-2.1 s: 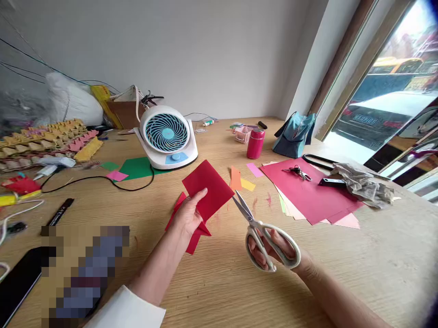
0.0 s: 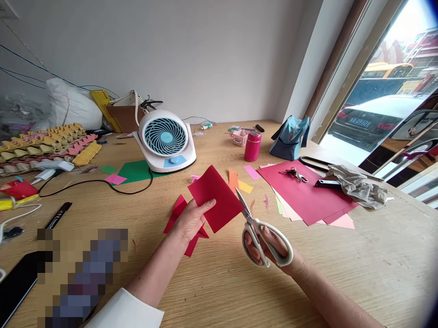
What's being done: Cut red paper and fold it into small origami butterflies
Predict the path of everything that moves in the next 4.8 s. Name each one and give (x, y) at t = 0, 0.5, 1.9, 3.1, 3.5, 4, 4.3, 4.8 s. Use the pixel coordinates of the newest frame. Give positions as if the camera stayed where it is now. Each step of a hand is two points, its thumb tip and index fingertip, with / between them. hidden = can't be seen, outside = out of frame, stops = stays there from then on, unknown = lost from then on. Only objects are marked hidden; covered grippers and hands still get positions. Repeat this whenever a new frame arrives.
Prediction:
creased red paper square: (216, 199) (215, 198) (222, 202) (225, 205) (224, 204) (225, 205) (224, 204) (228, 210)
left hand: (217, 198)/(215, 190) (215, 198)/(214, 189) (222, 204)/(220, 194) (229, 205)/(226, 196) (228, 205)/(225, 195) (228, 204)/(225, 196) (229, 204)/(224, 195) (233, 209)/(229, 200)
right hand: (261, 227)/(249, 245) (261, 227)/(251, 245) (258, 226)/(248, 243) (260, 223)/(248, 240) (261, 223)/(244, 241) (260, 224)/(242, 239) (263, 223)/(243, 238) (263, 219)/(250, 241)

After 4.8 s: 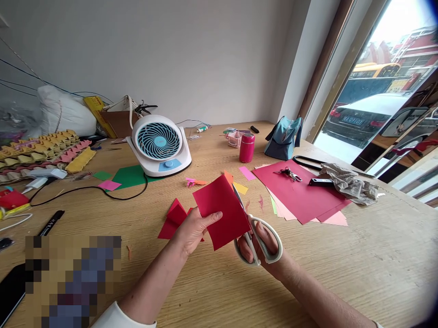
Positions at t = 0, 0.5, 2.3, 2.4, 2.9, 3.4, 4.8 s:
white-handled scissors: (251, 226) (254, 226) (259, 220) (264, 215) (296, 205) stops
creased red paper square: (221, 212) (224, 213) (234, 223) (237, 224) (230, 218) (232, 222) (230, 210)
left hand: (226, 211)/(223, 202) (229, 213)/(227, 204) (240, 225)/(237, 209) (239, 226)/(238, 210) (234, 220)/(231, 210) (239, 223)/(235, 216) (225, 215)/(215, 201)
right hand: (255, 220)/(242, 242) (256, 222)/(253, 251) (260, 219)/(245, 230) (268, 211)/(252, 223) (295, 208)/(303, 211) (245, 226)/(250, 231) (248, 218)/(244, 214)

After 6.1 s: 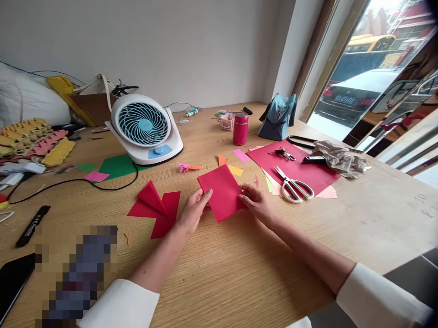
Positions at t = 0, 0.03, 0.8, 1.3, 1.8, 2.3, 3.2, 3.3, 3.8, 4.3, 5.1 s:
creased red paper square: (222, 192) (221, 192) (213, 196) (212, 191) (225, 193) (226, 198) (221, 199) (218, 196) (221, 194) (217, 200) (219, 203)
red paper square: (224, 194) (222, 193) (240, 176) (234, 180) stops
left hand: (210, 189)/(212, 188) (213, 190)/(214, 189) (204, 193)/(201, 202) (205, 192)/(205, 190) (210, 196)/(206, 191) (199, 189)/(201, 185) (211, 198)/(206, 180) (209, 196)/(200, 178) (210, 195)/(195, 178) (207, 194)/(205, 189) (213, 200)/(215, 200)
right hand: (237, 195)/(234, 191) (235, 195)/(232, 192) (256, 181)/(257, 183) (248, 188)/(246, 180) (247, 190)/(249, 190) (249, 199)/(248, 200) (243, 202)/(236, 186) (241, 205)/(233, 188) (243, 204)/(236, 202) (238, 210)/(240, 210) (236, 208)/(242, 210)

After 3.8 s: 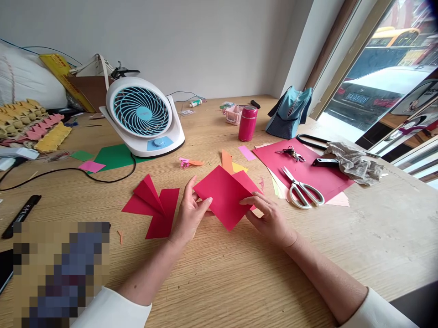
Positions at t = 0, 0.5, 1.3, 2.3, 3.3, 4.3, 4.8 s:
creased red paper square: (224, 196) (220, 202) (222, 206) (223, 213) (232, 213) (230, 217) (230, 217)
left hand: (213, 196)/(197, 176) (210, 196)/(207, 188) (215, 202)/(218, 202) (223, 207)/(217, 211) (225, 209)/(218, 217) (224, 214)/(222, 221) (224, 213)/(222, 222)
right hand: (248, 208)/(240, 206) (243, 215)/(245, 215) (241, 214)/(247, 216) (244, 209)/(247, 213) (249, 203)/(246, 200) (247, 204)/(244, 204) (251, 200)/(249, 200)

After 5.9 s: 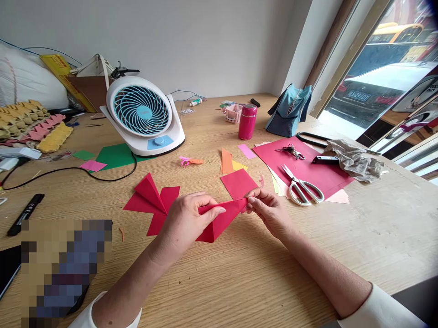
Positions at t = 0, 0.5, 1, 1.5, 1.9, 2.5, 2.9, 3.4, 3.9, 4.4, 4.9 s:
creased red paper square: (222, 219) (217, 216) (217, 219) (216, 222) (215, 221) (216, 226) (218, 224) (216, 217) (212, 219) stops
left hand: (221, 208)/(217, 215) (218, 206)/(212, 212) (219, 208)/(213, 215) (222, 213)/(216, 219) (220, 210)/(214, 214) (219, 215)/(217, 215) (218, 214)/(216, 215) (224, 230)/(228, 223) (226, 245)/(232, 228) (225, 246)/(231, 230) (227, 253)/(231, 229)
right hand: (248, 198)/(248, 202) (246, 201)/(246, 204) (242, 206)/(244, 208) (239, 210)/(243, 215) (239, 210)/(243, 215) (242, 222)/(243, 224) (239, 221)/(230, 224) (237, 223)/(228, 227) (238, 222)/(227, 226) (247, 216)/(233, 216) (240, 257)/(233, 227)

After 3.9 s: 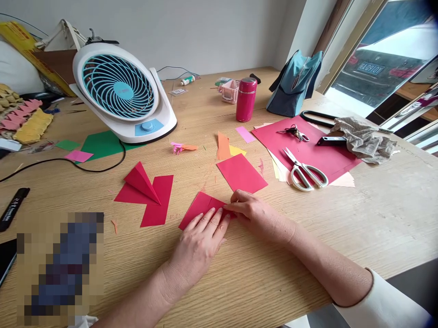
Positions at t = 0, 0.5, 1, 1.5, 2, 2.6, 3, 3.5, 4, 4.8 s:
creased red paper square: (207, 209) (208, 210) (206, 211) (208, 213) (212, 221) (216, 230) (222, 231) (218, 195) (225, 191) (229, 179)
left hand: (223, 234)/(229, 217) (222, 235)/(228, 218) (225, 241)/(228, 218) (210, 268)/(206, 229) (196, 269)/(204, 235) (197, 240)/(205, 237) (209, 234)/(201, 215) (209, 190)/(205, 178) (218, 190)/(216, 191) (213, 181)/(210, 186)
right hand: (235, 211)/(224, 215) (245, 204)/(230, 205) (237, 245)/(230, 216) (240, 245)/(240, 212) (247, 242)/(247, 221) (234, 254)/(229, 240) (220, 217)/(219, 199) (225, 195)/(216, 189) (230, 184)/(230, 187) (230, 186)/(229, 186)

